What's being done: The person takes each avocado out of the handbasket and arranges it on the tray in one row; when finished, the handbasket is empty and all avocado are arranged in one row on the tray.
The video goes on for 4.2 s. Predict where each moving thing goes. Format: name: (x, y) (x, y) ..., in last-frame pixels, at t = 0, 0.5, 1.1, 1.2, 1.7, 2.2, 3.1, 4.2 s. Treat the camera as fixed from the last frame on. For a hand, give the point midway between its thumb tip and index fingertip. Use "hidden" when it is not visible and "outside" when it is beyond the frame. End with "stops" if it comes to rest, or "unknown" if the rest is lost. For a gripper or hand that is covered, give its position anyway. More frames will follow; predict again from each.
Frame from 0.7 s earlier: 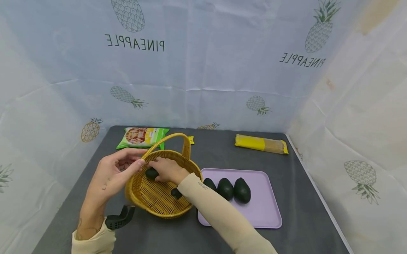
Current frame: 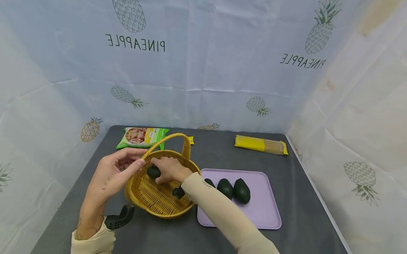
dark green avocado: (154, 171) (158, 167) (176, 161) (180, 162) (199, 162) (232, 163) (260, 188) (258, 192)
right hand: (150, 175) (152, 168) (170, 161) (174, 161) (196, 161) (232, 159) (259, 183) (258, 189)

